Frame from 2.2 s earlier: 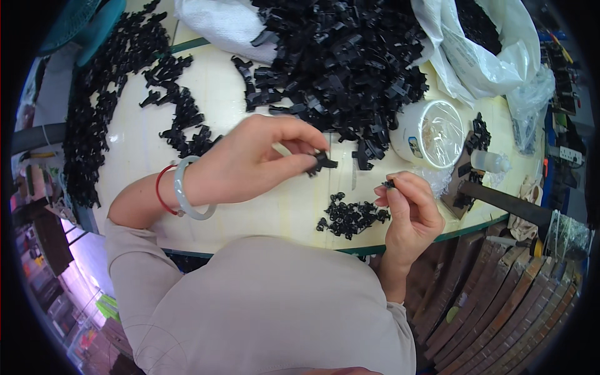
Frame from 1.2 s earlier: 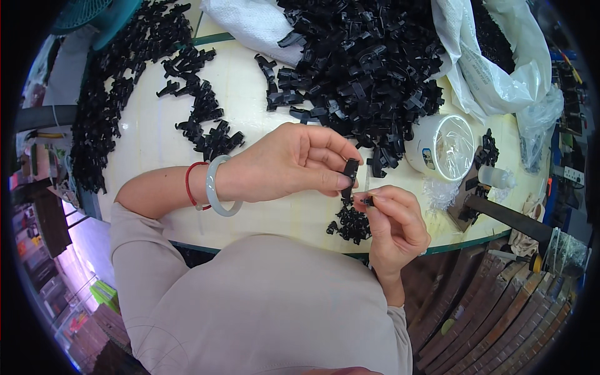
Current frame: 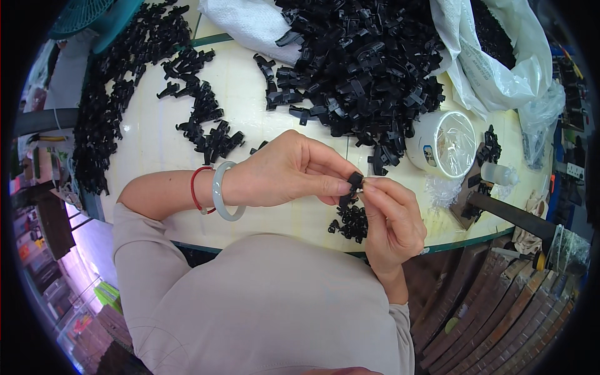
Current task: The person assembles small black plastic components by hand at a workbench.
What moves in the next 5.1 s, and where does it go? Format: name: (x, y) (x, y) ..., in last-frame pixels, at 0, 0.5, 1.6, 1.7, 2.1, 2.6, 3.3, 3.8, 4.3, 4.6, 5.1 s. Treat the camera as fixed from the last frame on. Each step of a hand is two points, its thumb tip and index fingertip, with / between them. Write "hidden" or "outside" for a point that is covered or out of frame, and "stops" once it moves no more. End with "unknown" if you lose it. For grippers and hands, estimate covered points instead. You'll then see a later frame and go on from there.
black plastic clip: (352, 188) (303, 176) (263, 157) stops
black plastic clip: hidden (339, 162) (339, 162) (339, 162) (339, 162) (341, 171) (358, 184) (368, 197) (366, 201) (359, 198) (270, 163)
small black plastic insert: hidden hidden (373, 212) (370, 213) (379, 209) (452, 144) (367, 223) (382, 192) (375, 195) hidden hidden
left hand: (343, 187)/(358, 177) (292, 174)/(301, 161) (363, 214)/(362, 225) (362, 215)/(360, 222) (352, 212)/(351, 200) (319, 168)/(321, 164) (358, 190)/(377, 167) (361, 193)/(373, 188) (358, 197)/(370, 191) (354, 197)/(362, 191) (260, 162)/(264, 145)
right hand: (362, 196)/(368, 184) (386, 198)/(396, 182) (375, 209)/(379, 205) (371, 215)/(378, 209) (371, 223)/(380, 211) (456, 157)/(462, 145) (361, 231)/(370, 220) (378, 200)/(391, 189) (372, 201)/(382, 190) (380, 200)/(396, 182) (387, 208)/(389, 200)

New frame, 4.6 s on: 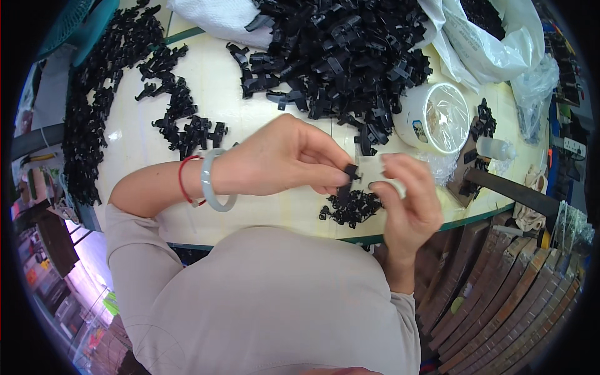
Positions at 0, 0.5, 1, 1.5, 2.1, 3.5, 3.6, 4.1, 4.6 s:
black plastic clip: (347, 182) (252, 154) (247, 150) stops
black plastic clip: hidden hidden hidden hidden hidden (319, 145) (337, 161) (352, 169) (354, 173)
small black plastic insert: hidden hidden (408, 185) (407, 181) (414, 173) (447, 150) (434, 160) (387, 178) (367, 170)
left hand: (341, 181)/(350, 174) (242, 153)/(244, 135) (251, 102)/(247, 78) (254, 97)/(258, 84) (266, 102)/(279, 80) (311, 152)/(326, 132) (327, 171)/(343, 149) (343, 175)/(356, 159) (345, 173)/(358, 165)
right hand: (370, 182)/(385, 163) (380, 190)/(381, 182) (406, 191)/(406, 176) (409, 190)/(411, 170) (415, 184)/(420, 167) (443, 156)/(451, 143) (431, 171)/(438, 156) (380, 186)/(393, 170) (369, 178)/(373, 164)

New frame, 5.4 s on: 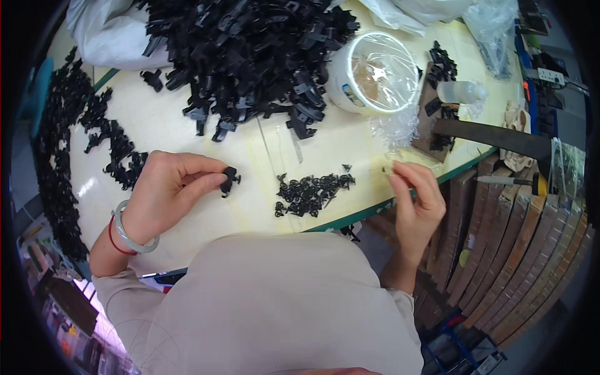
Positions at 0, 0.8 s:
left hand: (219, 181)/(220, 174) (226, 145)/(216, 124)
right hand: (387, 181)/(394, 167) (375, 164)/(377, 158)

